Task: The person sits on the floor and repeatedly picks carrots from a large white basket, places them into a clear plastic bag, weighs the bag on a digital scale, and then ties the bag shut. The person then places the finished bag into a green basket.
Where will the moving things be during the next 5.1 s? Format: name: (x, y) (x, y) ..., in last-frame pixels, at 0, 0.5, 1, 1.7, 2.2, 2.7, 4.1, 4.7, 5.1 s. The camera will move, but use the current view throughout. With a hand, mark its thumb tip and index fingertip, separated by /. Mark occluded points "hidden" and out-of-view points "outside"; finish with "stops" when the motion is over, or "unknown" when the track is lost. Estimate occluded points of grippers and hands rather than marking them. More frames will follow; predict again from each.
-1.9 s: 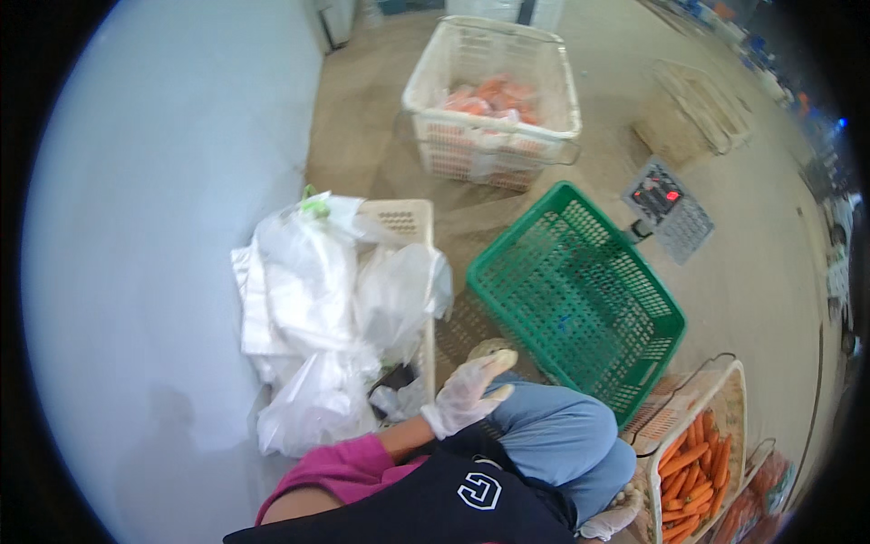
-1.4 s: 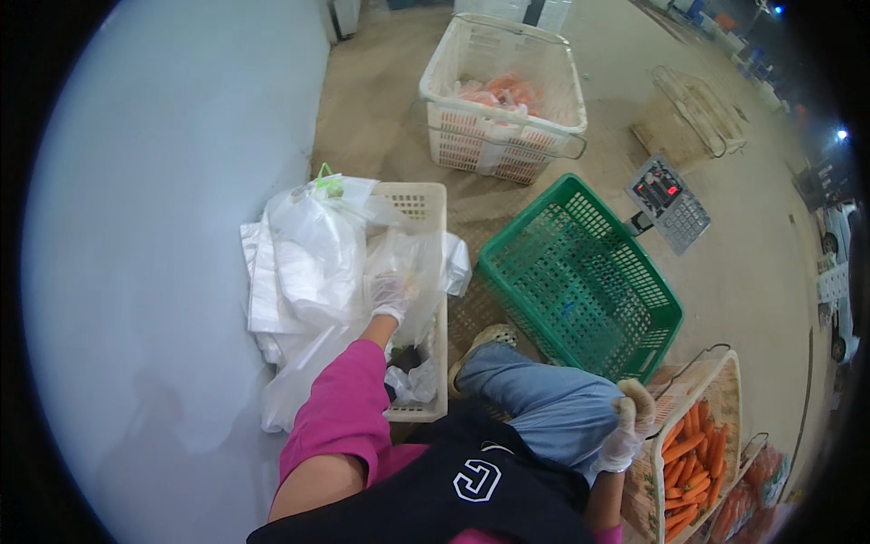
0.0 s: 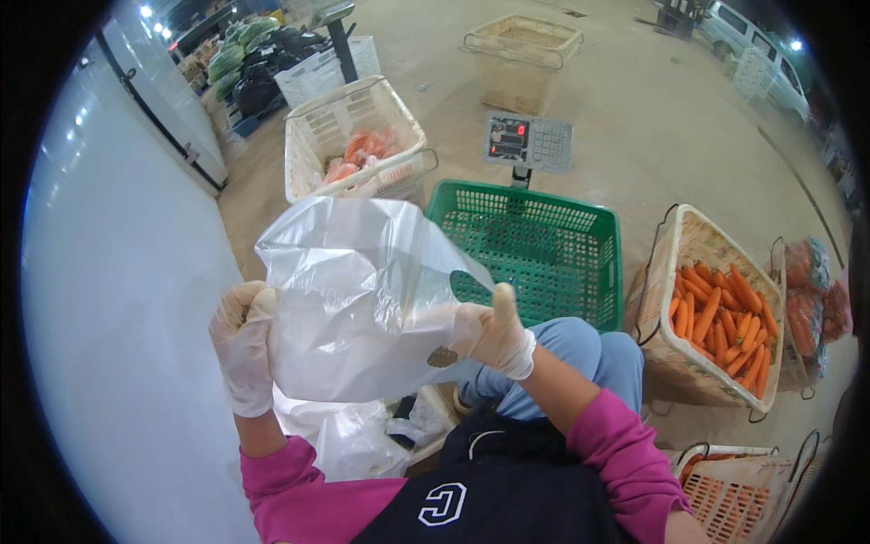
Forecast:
clear plastic bag: (367, 299) (416, 259) (555, 331) (640, 305) (660, 298) (555, 305) (552, 279) (528, 292) (522, 296)
carrot: (707, 314) (707, 314) (707, 314) (707, 314) (707, 314) (707, 314) (514, 297) (554, 283) (554, 283)
thick carrot: hidden (702, 351) (702, 351) (702, 351) (702, 351) (702, 351) (702, 351) (677, 351) (677, 351)
left hand: (268, 297)/(271, 293) (472, 346)/(490, 318) (667, 396)/(696, 359) (534, 283)/(517, 249) (551, 305)/(575, 288) (481, 252)/(489, 248) (510, 245)/(514, 251) (485, 263)/(480, 249) (469, 266)/(466, 262)
right hand: (502, 282)/(419, 313) (476, 308)/(470, 320) (559, 334)/(545, 338) (706, 291)/(697, 293) (676, 319)/(680, 299) (693, 308)/(695, 307) (521, 306)/(522, 299) (671, 345)/(672, 339) (682, 358)/(681, 358)

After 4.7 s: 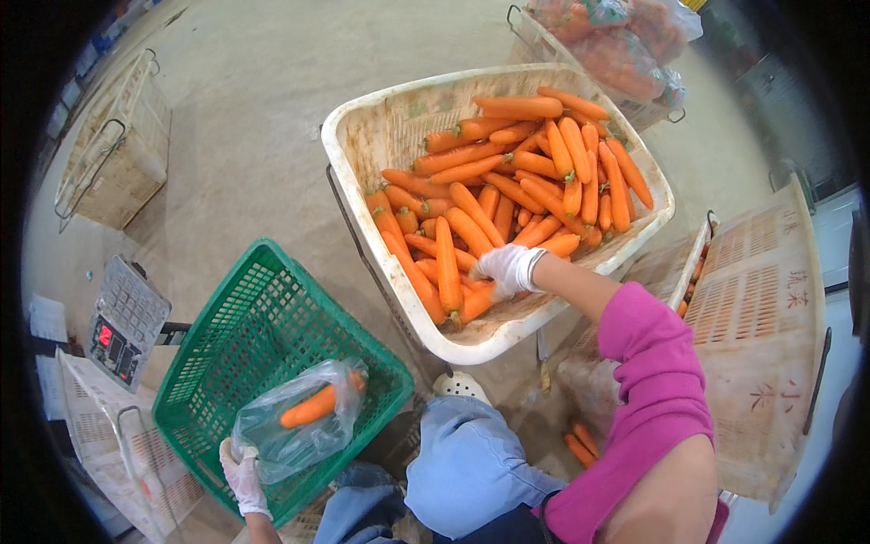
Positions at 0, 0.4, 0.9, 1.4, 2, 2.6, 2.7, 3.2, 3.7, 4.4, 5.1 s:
thick carrot: (500, 288) (500, 282) (320, 322) (318, 377) (317, 401) (317, 401) (317, 401) (317, 401) (317, 401) (317, 401) hidden
pair of carrots: (451, 258) (451, 258) (451, 258) (451, 258) (451, 258) (451, 258) (451, 258) (469, 203) (492, 208) (479, 216) (204, 419)
left hand: (247, 451)/(231, 439) (245, 468)/(241, 466) (230, 447)/(234, 443) (227, 451)/(235, 443) (265, 442)/(234, 430) (249, 443)/(219, 434) (246, 441)/(218, 432) (220, 443)/(185, 435) (222, 446)/(185, 435) (225, 443)/(187, 430) (256, 435)/(250, 429)
right hand: (486, 292)/(480, 276) (516, 291)/(512, 275) (358, 407)/(308, 359) (316, 405)/(309, 395) (339, 459)/(313, 442) (484, 223)/(484, 221) (473, 249)/(484, 241) (465, 211)/(467, 195) (478, 203)/(481, 203) (467, 218)/(469, 214) (248, 432)/(200, 380)

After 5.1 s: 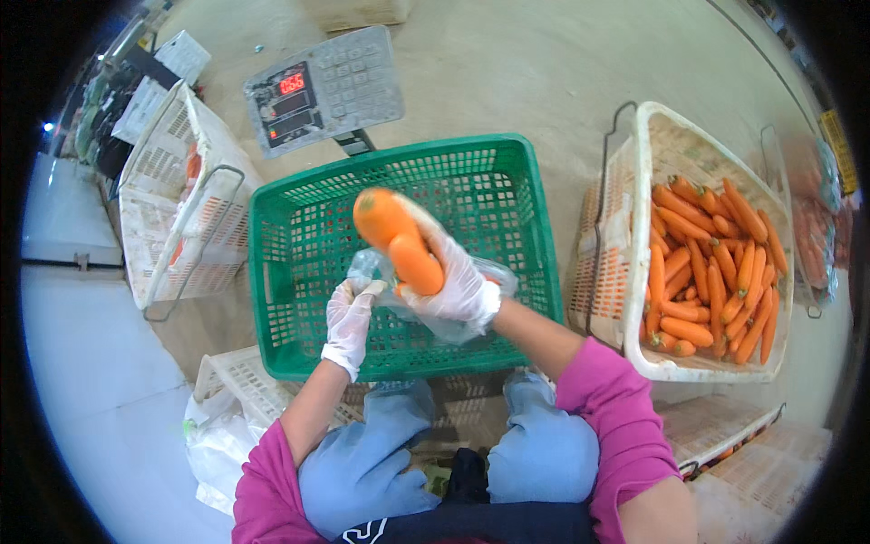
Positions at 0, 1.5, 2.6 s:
clear plastic bag: (435, 296) (424, 285) outside
pair of carrots: (400, 241) (425, 290) hidden
left hand: (374, 288)/(370, 278) (360, 278)/(327, 263) unknown
right hand: (408, 285)/(409, 202) (450, 285)/(445, 257) unknown

